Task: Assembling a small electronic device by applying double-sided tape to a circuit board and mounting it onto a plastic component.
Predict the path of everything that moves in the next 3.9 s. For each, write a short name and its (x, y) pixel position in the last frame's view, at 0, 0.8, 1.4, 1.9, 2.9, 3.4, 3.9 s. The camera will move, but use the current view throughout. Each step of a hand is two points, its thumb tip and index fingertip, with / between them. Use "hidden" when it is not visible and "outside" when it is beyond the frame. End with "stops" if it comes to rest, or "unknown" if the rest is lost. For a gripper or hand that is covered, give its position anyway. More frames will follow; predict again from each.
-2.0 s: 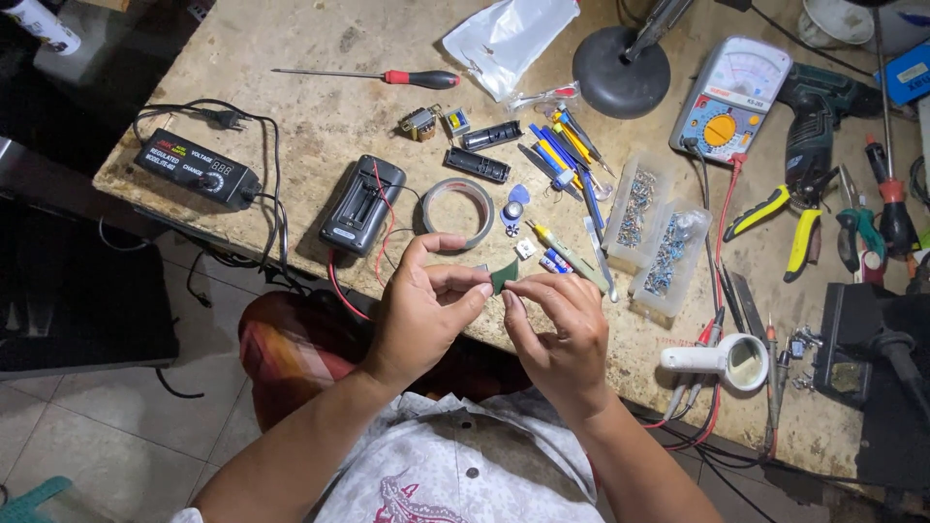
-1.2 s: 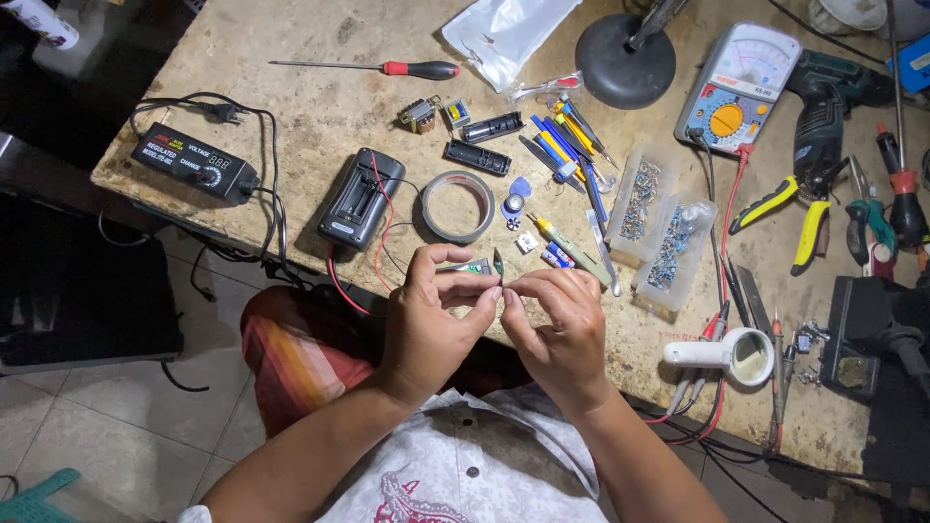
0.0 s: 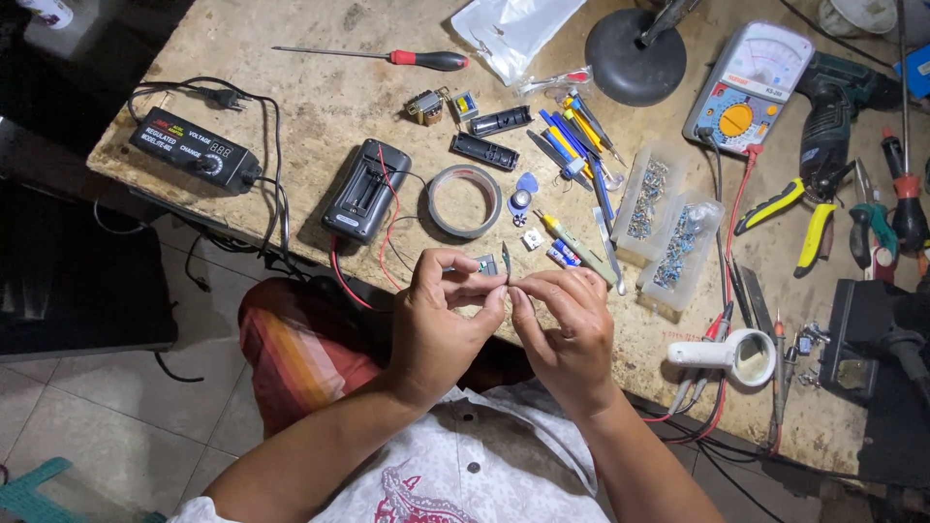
double-sided tape piece with green backing: (507, 261) (503, 277) (503, 275) (499, 273) (498, 247) (492, 245) (490, 246)
left hand: (502, 294)/(474, 270) (495, 302)/(462, 274) (499, 299)/(468, 288) (502, 297)/(470, 289) (503, 277)/(462, 271) (497, 273)/(461, 277) (495, 276)/(458, 282)
right hand: (514, 289)/(511, 290) (506, 299)/(503, 296) (510, 297)/(507, 294) (514, 297)/(509, 294) (517, 274)/(517, 273) (513, 270)/(512, 272) (510, 272)/(509, 276)

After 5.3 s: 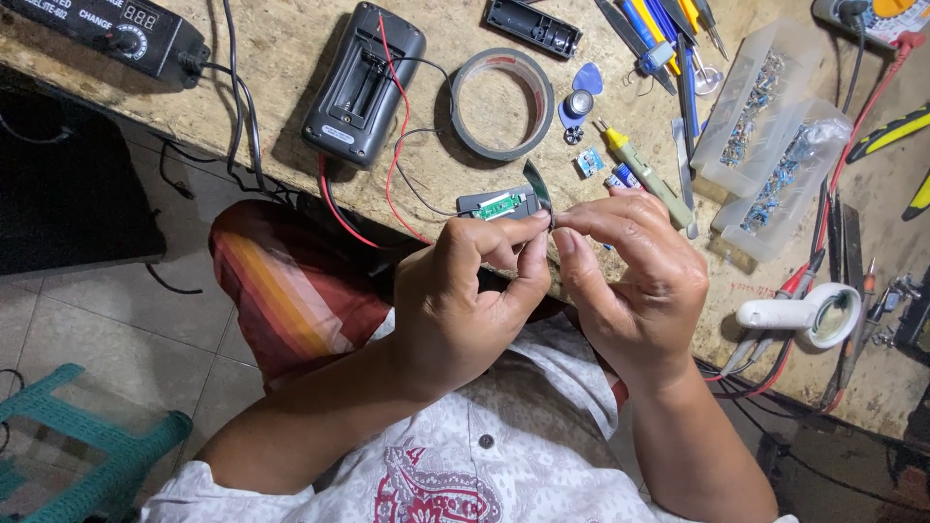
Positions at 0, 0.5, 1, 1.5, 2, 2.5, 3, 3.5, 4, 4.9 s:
double-sided tape piece with green backing: (539, 189) (538, 189) (536, 188) (539, 192) (535, 196) (531, 237) (521, 244) (493, 272) (499, 288) (508, 300)
left hand: (543, 235)/(521, 230) (548, 239)/(523, 228) (544, 238)/(528, 223) (548, 242)/(535, 228) (543, 243)/(515, 236) (513, 246)/(459, 233) (491, 250)/(437, 217) (490, 288)/(461, 235) (501, 295)/(466, 246) (498, 277)/(472, 273)
right hand: (563, 230)/(561, 231) (566, 232)/(562, 236) (564, 236)/(559, 239) (566, 233)/(566, 241) (563, 231)/(563, 241) (556, 229)/(558, 247) (546, 246)/(542, 253) (538, 284)/(535, 288) (498, 325)/(513, 260) (527, 304)/(529, 307)

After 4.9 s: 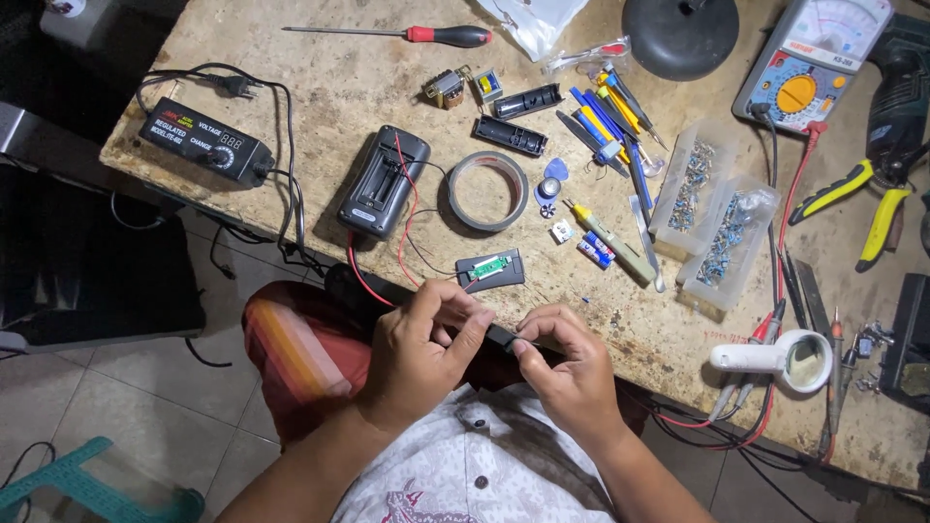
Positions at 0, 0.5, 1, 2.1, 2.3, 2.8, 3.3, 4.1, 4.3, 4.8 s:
double-sided tape piece with green backing: (500, 337) (544, 317) (551, 281) (502, 212) (493, 204) (494, 246) (472, 257) (469, 251) stops
small green circuit board with wires: (488, 267) (490, 267) (494, 262) (466, 235) (452, 230) (441, 229) (445, 231) (460, 241) stops
left hand: (488, 315)/(468, 312) (469, 300)/(472, 266) (473, 285)/(472, 275) (474, 249)/(461, 217) (458, 239)/(452, 220) (433, 219)/(436, 211) (431, 219)/(438, 215) (446, 227)/(449, 219) stops
right hand: (518, 343)/(521, 347) (553, 330)/(561, 323) (543, 315)/(567, 290) (473, 269)/(519, 207) (464, 267)/(510, 205) (485, 250)/(514, 251) (473, 266)/(476, 261) (472, 261)/(475, 255) stops

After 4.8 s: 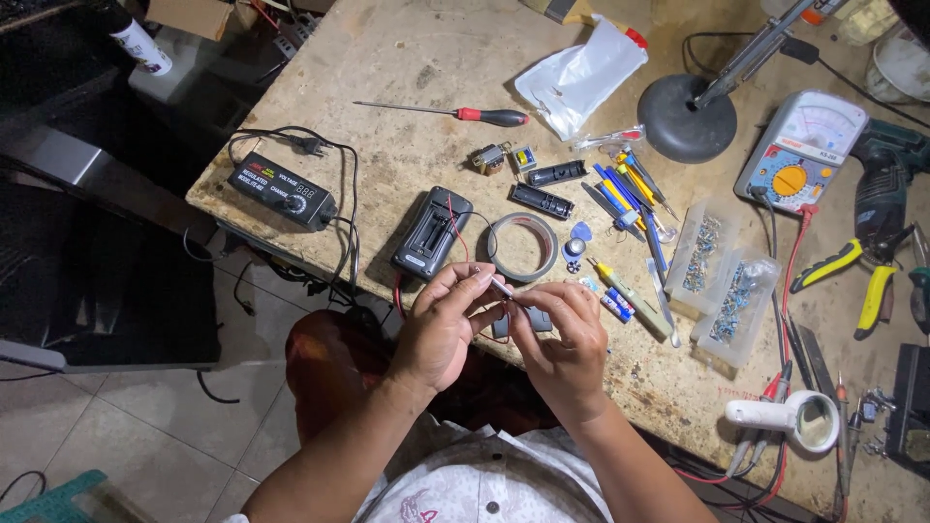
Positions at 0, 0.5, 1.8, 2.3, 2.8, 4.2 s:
left hand: (488, 271)/(491, 267) (497, 291)/(496, 261) (511, 289)/(502, 271) (504, 290)/(498, 275) (494, 292)/(487, 279) (492, 302)/(493, 274)
right hand: (512, 303)/(515, 297) (522, 300)/(521, 294) (532, 301)/(532, 292) (522, 308)/(527, 293) (507, 318)/(524, 271) (510, 315)/(515, 314)

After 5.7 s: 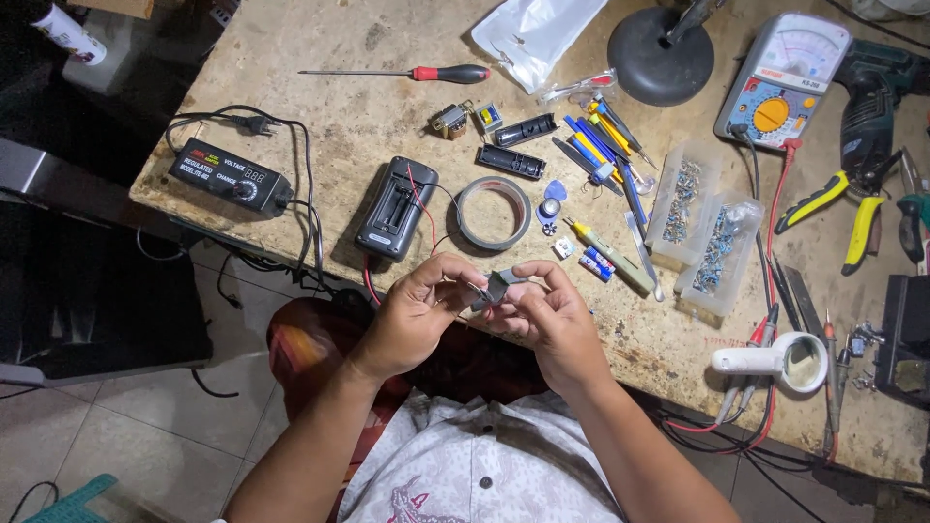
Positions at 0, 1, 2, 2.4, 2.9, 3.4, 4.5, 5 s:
double-sided tape piece with green backing: (493, 291) (491, 292) (490, 299) (496, 276) (531, 275) hidden (615, 307) (615, 307)
small green circuit board with wires: (481, 293) (484, 294) (487, 304) (493, 303) (496, 310) (508, 293) stops
left hand: (477, 291)/(484, 279) (481, 294)/(487, 273) (481, 302)/(496, 282) (486, 305)/(500, 292) (486, 312)/(492, 265) (499, 292)/(504, 283) (493, 282)/(501, 274) (495, 309)/(497, 280)
right hand: (514, 293)/(517, 275) (510, 318)/(530, 277) (498, 303)/(494, 279) (508, 286)/(517, 265) (545, 278)/(555, 261) (561, 314)/(560, 303) (523, 285)/(514, 275) (515, 288)/(514, 277)

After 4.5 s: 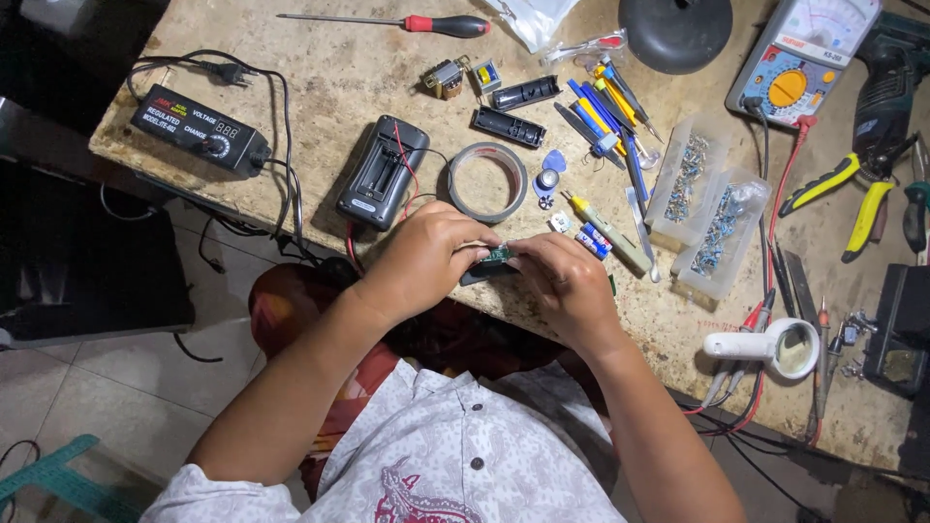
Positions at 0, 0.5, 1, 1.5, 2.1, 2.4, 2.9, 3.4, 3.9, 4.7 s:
left hand: (483, 253)/(492, 245) (484, 282)/(488, 252) (480, 279)/(474, 263) (481, 277)/(473, 267) (480, 279)/(472, 273) (482, 276)/(473, 271) (481, 274)/(474, 269) (480, 274)/(473, 270) (481, 274)/(474, 270) (474, 269)/(470, 269)
right hand: (514, 258)/(506, 246) (506, 260)/(506, 249) (509, 258)/(506, 247) (506, 259)/(503, 248) (506, 260)/(502, 248) (507, 259)/(501, 248) (505, 260)/(502, 238) (506, 260)/(499, 251) (509, 276)/(491, 261) (504, 259)/(498, 251)

